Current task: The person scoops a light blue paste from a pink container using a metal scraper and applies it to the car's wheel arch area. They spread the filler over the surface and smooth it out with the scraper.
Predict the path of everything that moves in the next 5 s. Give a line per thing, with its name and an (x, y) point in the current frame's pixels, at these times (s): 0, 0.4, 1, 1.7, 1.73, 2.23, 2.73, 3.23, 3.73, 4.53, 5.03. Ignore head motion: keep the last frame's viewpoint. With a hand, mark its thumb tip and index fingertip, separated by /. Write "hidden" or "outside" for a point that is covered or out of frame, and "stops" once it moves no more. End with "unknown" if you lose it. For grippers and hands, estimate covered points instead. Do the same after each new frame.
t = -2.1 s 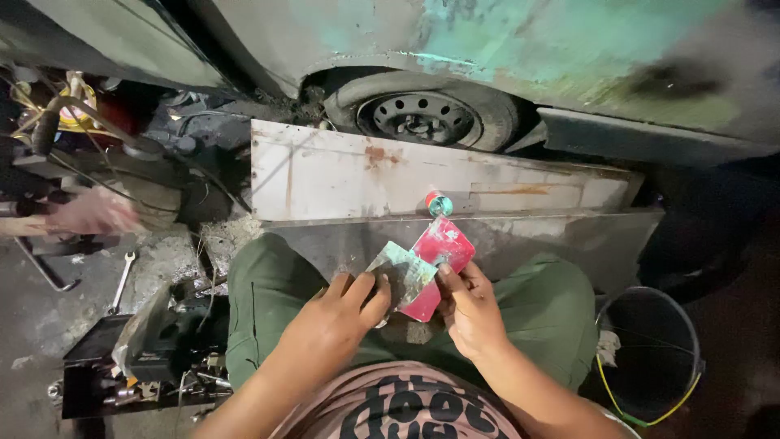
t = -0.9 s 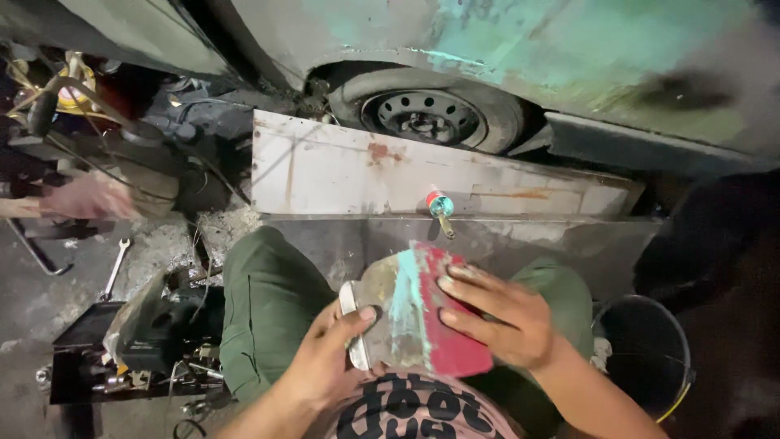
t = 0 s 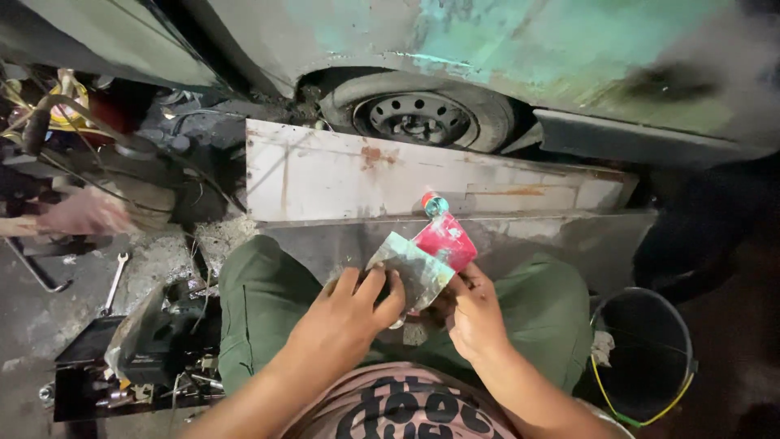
metal scraper: (409, 273) (373, 261) (349, 170) (363, 28) (357, 19) (323, 97) (322, 2) outside outside (350, 133) (318, 35)
pink-red plastic spreader: (444, 250) (438, 270) (474, 243) (478, 274) (476, 271) (458, 275) (459, 275) (460, 278) (459, 278) (468, 284) (462, 281)
left hand: (359, 312)/(394, 279) (334, 292)/(361, 265) (339, 173)/(350, 204) (382, 32)/(350, 44) (367, 23)/(346, 33) (313, 85)/(331, 94) outside/(318, 4) outside (307, 14)/outside (341, 137)/(340, 148) (306, 20)/(302, 21)
right hand: (440, 267)/(433, 259) (456, 278)/(448, 271) (494, 254)/(488, 242) (491, 281)/(489, 282) (489, 281)/(487, 281) (473, 280)/(468, 278) (471, 279)/(468, 276) (474, 283)/(472, 288) (473, 282)/(468, 280) (481, 285)/(478, 286) (472, 279)/(470, 278)

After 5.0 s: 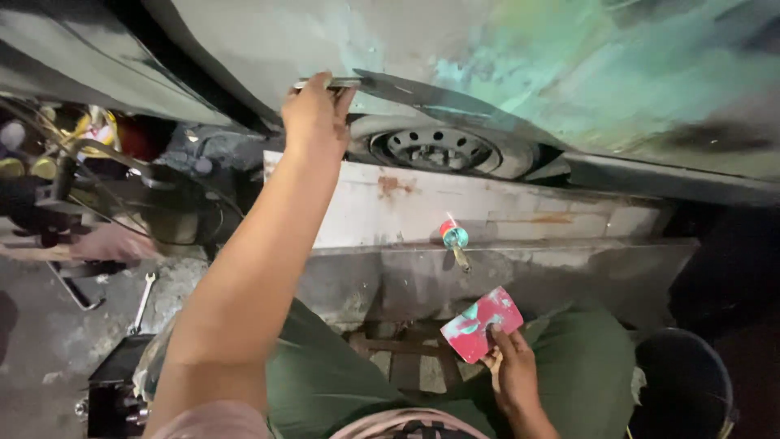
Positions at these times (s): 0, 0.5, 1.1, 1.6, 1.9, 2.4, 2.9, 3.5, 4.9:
metal scraper: (334, 83) (315, 15) (370, 119) (343, 108) (300, 50) (314, 6) (363, 119) (350, 128) (384, 159)
left hand: (321, 70)/(318, 69) (296, 48)/(306, 5) (357, 146)/(371, 118) (343, 110)/(335, 106) (289, 62)/(286, 65) (336, 41)/outside (357, 143)/(377, 120) (351, 122)/(352, 130) (372, 177)/(390, 163)

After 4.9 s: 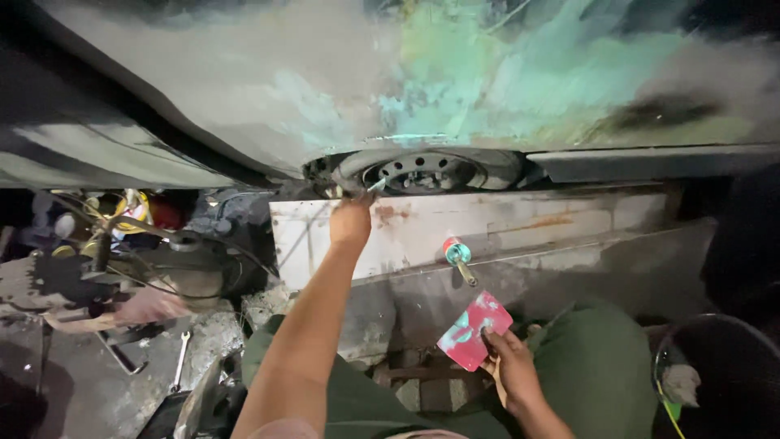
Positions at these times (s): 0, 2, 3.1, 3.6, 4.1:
metal scraper: (366, 191) (243, 116) (409, 342) (362, 323) (382, 365)
pink-red plastic spreader: (475, 330) (474, 322) (450, 320) (468, 313) (424, 380)
left hand: (357, 210)/(372, 194) (254, 149)/(261, 150) (386, 384)/(408, 344) (358, 360)/(354, 347) (365, 364)/(379, 336)
right hand: (487, 333)/(485, 331) (485, 323)/(482, 322) (457, 324)/(451, 314) (475, 316)/(477, 306) (433, 397)/(422, 378)

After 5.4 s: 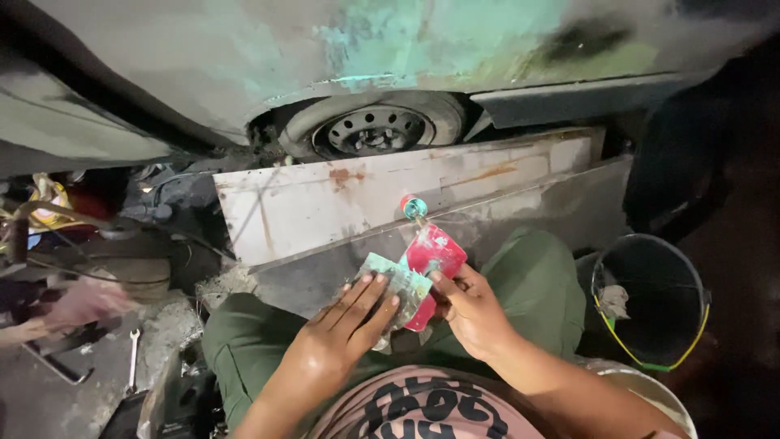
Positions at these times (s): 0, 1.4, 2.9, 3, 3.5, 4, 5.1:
metal scraper: (394, 289) (376, 244) (318, 243) (321, 245) (328, 237) (315, 239) (181, 111)
pink-red plastic spreader: (431, 266) (417, 233) (311, 23) outside (230, 7) (321, 116) outside
left hand: (356, 323)/(394, 298) (354, 290)/(364, 247) (308, 253)/(314, 240) (308, 253)/(315, 240) (310, 243)/(319, 230) (302, 246)/(306, 237) (206, 154)/(173, 118)
right hand: (437, 274)/(424, 265) (432, 235)/(425, 229) (320, 9)/(325, 19) outside (282, 33)/outside (333, 128)/(322, 118) outside

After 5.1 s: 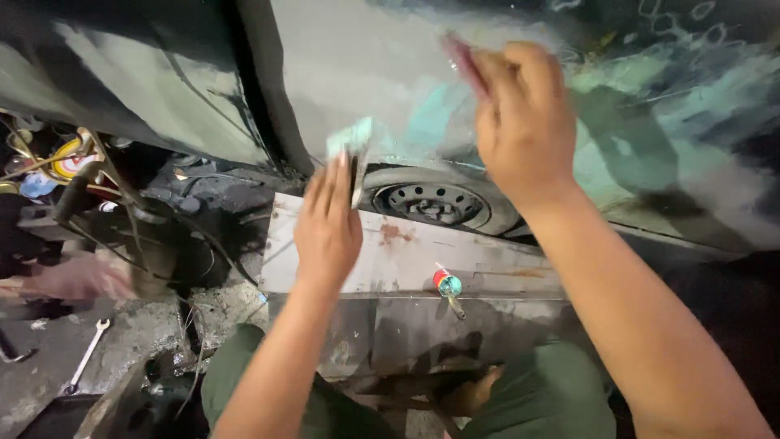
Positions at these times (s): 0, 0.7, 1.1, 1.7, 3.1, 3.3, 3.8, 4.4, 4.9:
metal scraper: (350, 155) (392, 99) (377, 143) (389, 153) (406, 135) (401, 166) (389, 180) (428, 146) (463, 35)
pink-red plastic spreader: (467, 66) (445, 132) (432, 179) (442, 152) (467, 154) (450, 179) (452, 194) (464, 141) (605, 63)
left hand: (348, 196)/(344, 160) (385, 125)/(408, 102) (368, 170)/(384, 143) (415, 145)/(398, 140) (401, 155)/(420, 135) (394, 188)/(411, 169) (392, 187)/(381, 187) (431, 134)/(425, 141) (460, 48)/(472, 18)
right hand: (498, 87)/(488, 48) (429, 143)/(419, 130) (430, 191)/(433, 184) (446, 141)/(447, 149) (465, 161)/(452, 146) (450, 188)/(439, 170) (454, 188)/(460, 191) (471, 120)/(469, 131) (634, 30)/(641, 29)

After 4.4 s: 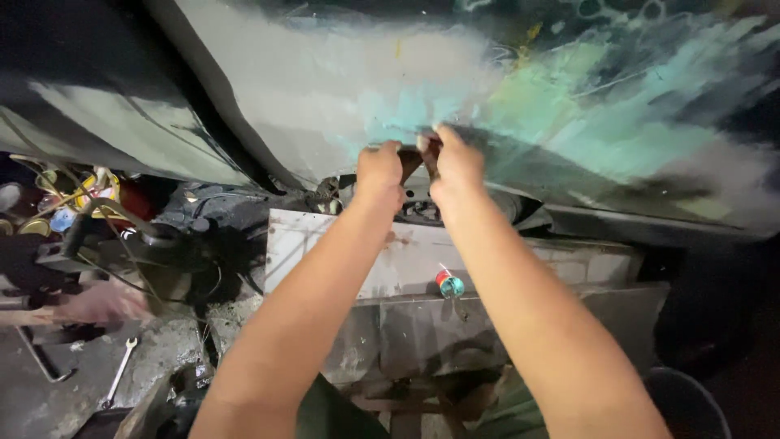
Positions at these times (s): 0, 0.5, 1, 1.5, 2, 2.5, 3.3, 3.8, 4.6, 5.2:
metal scraper: (396, 152) (352, 58) (379, 112) (364, 185) (383, 259) (358, 286) (366, 290) (358, 294) stops
pink-red plastic spreader: (430, 144) (522, 60) (446, 125) (422, 180) (424, 204) (439, 133) (468, 93) (436, 159) (401, 188) (442, 125)
left hand: (397, 141)/(394, 148) (352, 71)/(358, 39) (377, 143)/(402, 114) (390, 206)/(397, 199) (370, 258)/(373, 259) (348, 288)/(352, 288) (352, 285)/(359, 288) (346, 288)/(348, 300) (347, 295)/(350, 295) (351, 290)/(356, 293)
right hand: (433, 123)/(435, 133) (541, 23)/(553, 19) (465, 142)/(444, 109) (422, 183)/(405, 163) (424, 199)/(430, 203) (449, 117)/(442, 135) (501, 129)/(492, 118) (435, 171)/(420, 153) (405, 187)/(412, 187) (457, 115)/(458, 119)

